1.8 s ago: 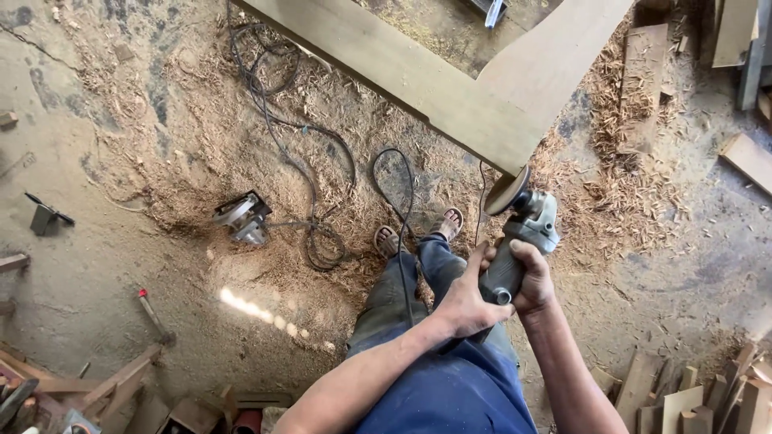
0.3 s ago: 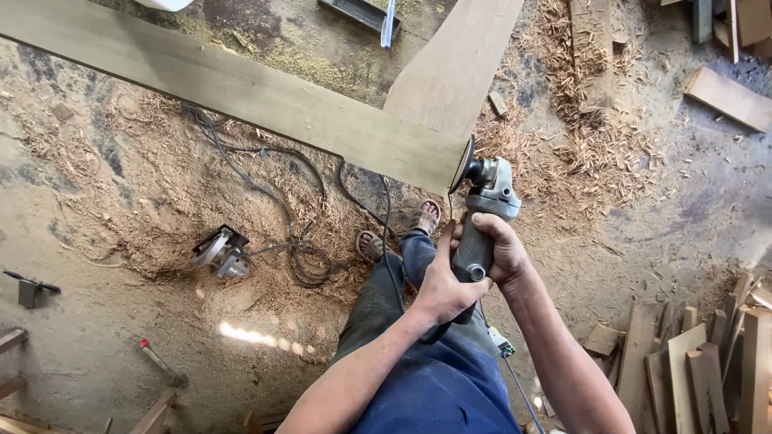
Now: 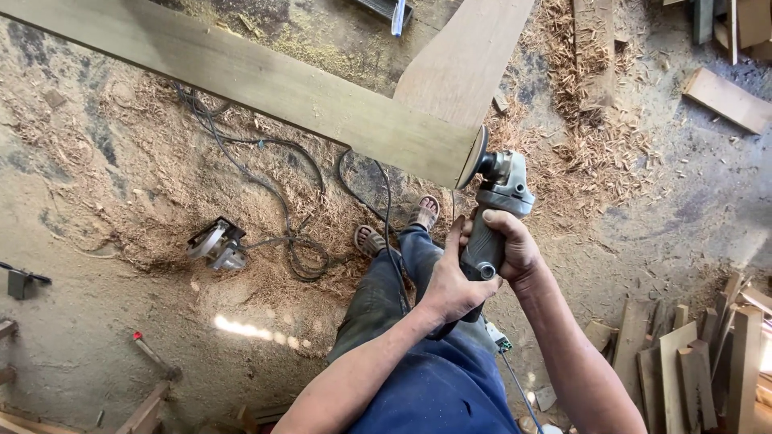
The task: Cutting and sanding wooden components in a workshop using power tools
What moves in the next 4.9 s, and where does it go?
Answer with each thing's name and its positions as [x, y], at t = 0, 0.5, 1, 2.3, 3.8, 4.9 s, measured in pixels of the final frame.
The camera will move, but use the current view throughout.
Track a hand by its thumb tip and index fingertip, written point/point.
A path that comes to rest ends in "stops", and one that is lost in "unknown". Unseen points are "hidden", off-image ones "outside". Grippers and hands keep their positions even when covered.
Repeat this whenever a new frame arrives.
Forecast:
gray angle grinder with sanding disc: [498, 209] [474, 243] [473, 242] [492, 214] [479, 228] [477, 238]
left hand: [502, 280]/[463, 217] [475, 316]/[443, 251] [473, 318]/[442, 251] [495, 281]/[460, 222] [482, 290]/[448, 235] [473, 303]/[442, 243]
right hand: [484, 219]/[473, 217] [464, 252]/[451, 248] [461, 249]/[450, 246] [470, 230]/[468, 222] [459, 242]/[456, 235] [460, 247]/[451, 242]

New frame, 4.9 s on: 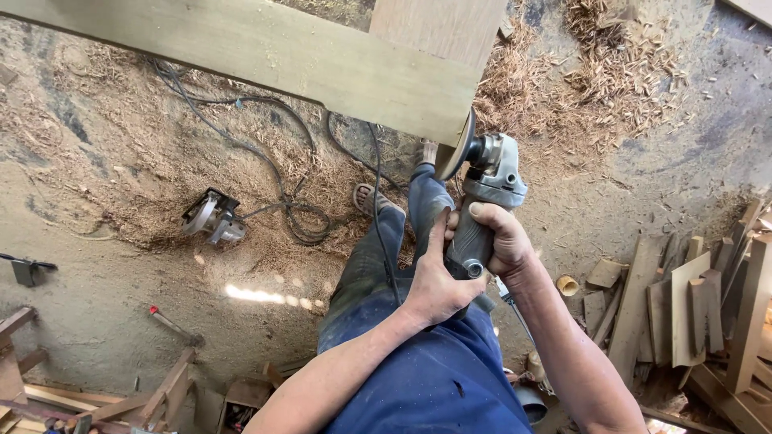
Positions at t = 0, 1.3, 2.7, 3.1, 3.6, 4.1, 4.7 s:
gray angle grinder with sanding disc: [489, 200] [506, 162] [496, 182] [510, 158] [510, 164] [497, 196] [480, 213]
left hand: [488, 276]/[448, 209] [512, 238]/[470, 176] [501, 259]/[459, 196] [515, 238]/[470, 176] [514, 246]/[469, 181] [497, 276]/[456, 210] [479, 289]/[450, 228]
right hand: [469, 211]/[458, 206] [482, 183]/[476, 174] [474, 202]/[468, 192] [485, 183]/[481, 174] [487, 182]/[478, 176] [471, 216]/[467, 205] [459, 220]/[459, 216]

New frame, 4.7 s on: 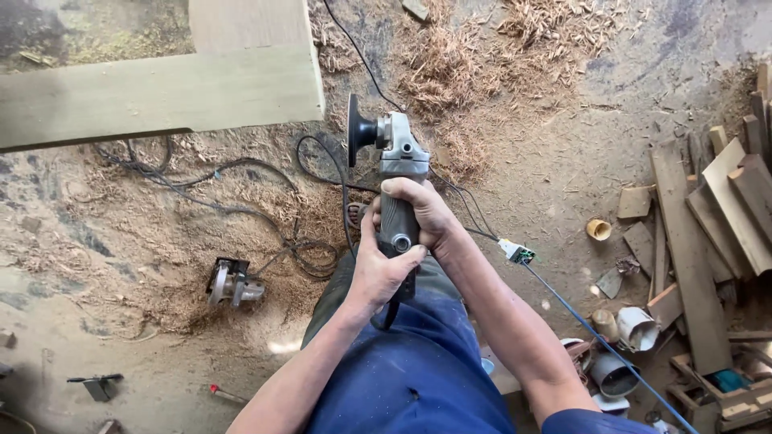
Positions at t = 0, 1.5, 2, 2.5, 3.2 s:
gray angle grinder with sanding disc: [401, 176] [397, 170] [393, 169] [393, 156] [398, 118]
left hand: [422, 247]/[382, 201] [412, 249]/[372, 200] [406, 247]/[368, 200] [409, 228]/[370, 186] [428, 183]/[382, 148]
right hand: [384, 190]/[387, 187] [394, 185]/[385, 184] [394, 183]/[381, 183] [390, 174]/[380, 175] [385, 148]/[384, 137]

